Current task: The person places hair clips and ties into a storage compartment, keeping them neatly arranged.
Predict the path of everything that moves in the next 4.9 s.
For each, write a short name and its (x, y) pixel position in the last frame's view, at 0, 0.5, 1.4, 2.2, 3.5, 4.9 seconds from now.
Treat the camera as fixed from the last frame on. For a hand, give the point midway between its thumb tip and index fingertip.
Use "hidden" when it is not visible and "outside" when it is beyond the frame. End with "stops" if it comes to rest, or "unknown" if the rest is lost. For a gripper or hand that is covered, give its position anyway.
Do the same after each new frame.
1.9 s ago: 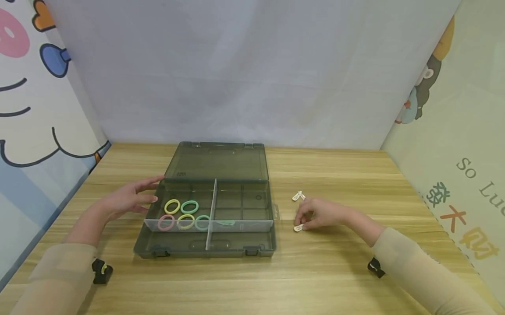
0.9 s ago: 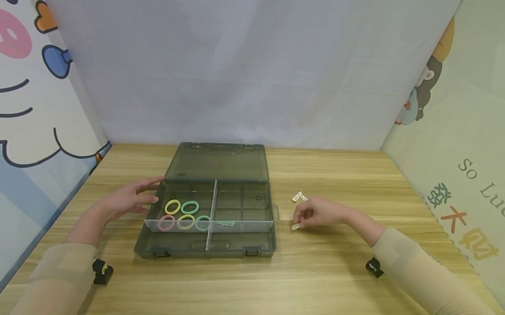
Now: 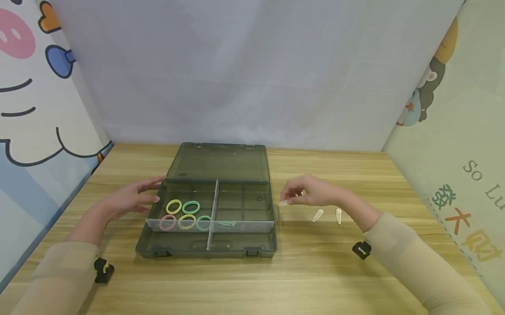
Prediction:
white hair clip: (284, 202) (269, 193) (239, 195) (228, 210) (227, 215) (228, 215)
right hand: (280, 200) (264, 191) (236, 192) (224, 207) (224, 209) (271, 195)

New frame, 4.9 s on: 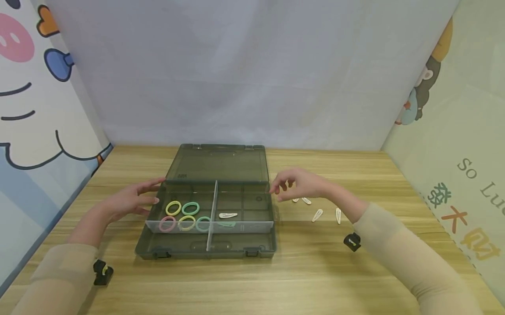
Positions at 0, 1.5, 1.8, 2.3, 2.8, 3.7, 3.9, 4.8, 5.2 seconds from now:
white hair clip: (339, 215) (339, 215) (337, 215) (335, 214) (328, 210) (306, 184) (299, 178) (255, 174) (238, 182)
right hand: (270, 195) (325, 210) (326, 211) (327, 213) (321, 206) (303, 183) (295, 178) (254, 174) (239, 181)

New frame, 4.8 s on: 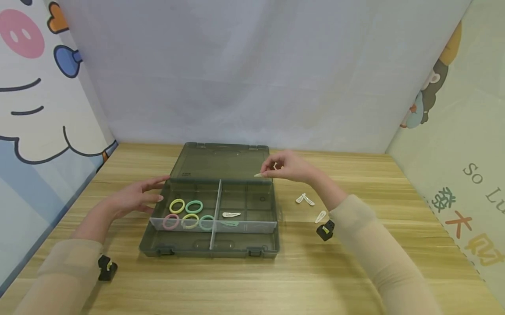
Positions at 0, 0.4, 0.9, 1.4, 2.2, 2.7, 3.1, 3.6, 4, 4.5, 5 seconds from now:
white hair clip: (260, 174) (244, 182) (232, 195) (231, 205) stops
right hand: (259, 174) (244, 181) (231, 193) (230, 202) (229, 203) (233, 200) (237, 195) (251, 188) (264, 186) (284, 189) (301, 197)

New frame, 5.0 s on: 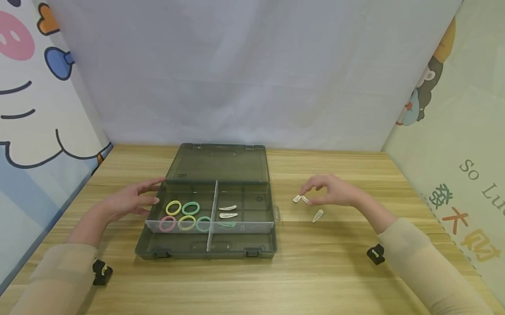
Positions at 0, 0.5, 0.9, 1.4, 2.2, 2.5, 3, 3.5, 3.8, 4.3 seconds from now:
white hair clip: (318, 215) (318, 215) (318, 216) (317, 216) (311, 213) (307, 206) (297, 192) (283, 183) (270, 185) (260, 194)
right hand: (298, 197) (307, 207) (308, 212) (309, 214) (305, 210) (302, 203) (293, 191) (279, 183) (268, 183) (257, 191)

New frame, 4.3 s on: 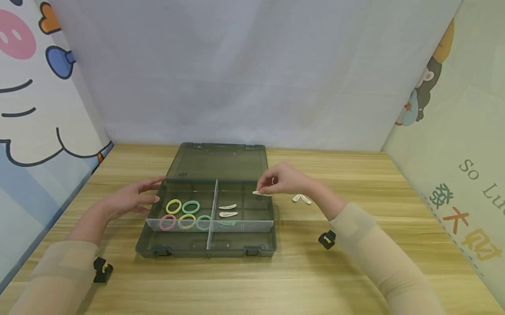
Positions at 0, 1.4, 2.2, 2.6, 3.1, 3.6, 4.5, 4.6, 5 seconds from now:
white hair clip: (260, 192) (251, 219) stops
right hand: (256, 190) (248, 215) (249, 215) (250, 210) (258, 203) (276, 198) (292, 194) stops

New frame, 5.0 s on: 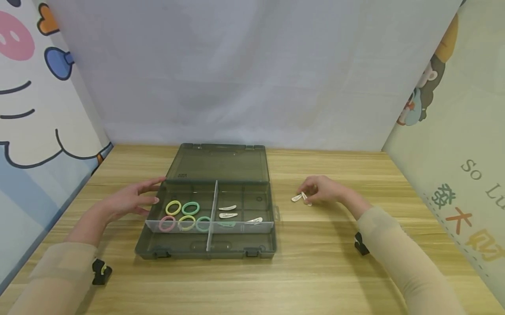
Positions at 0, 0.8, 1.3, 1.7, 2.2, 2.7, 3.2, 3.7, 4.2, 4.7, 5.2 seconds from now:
white hair clip: (305, 198) (305, 198) (300, 194) (289, 185) (267, 187) (253, 198) (252, 208) (253, 211) stops
right hand: (295, 196) (294, 195) (289, 190) (280, 184) (260, 185) (244, 196) (244, 205) (245, 208) (246, 211) (246, 208) (251, 199)

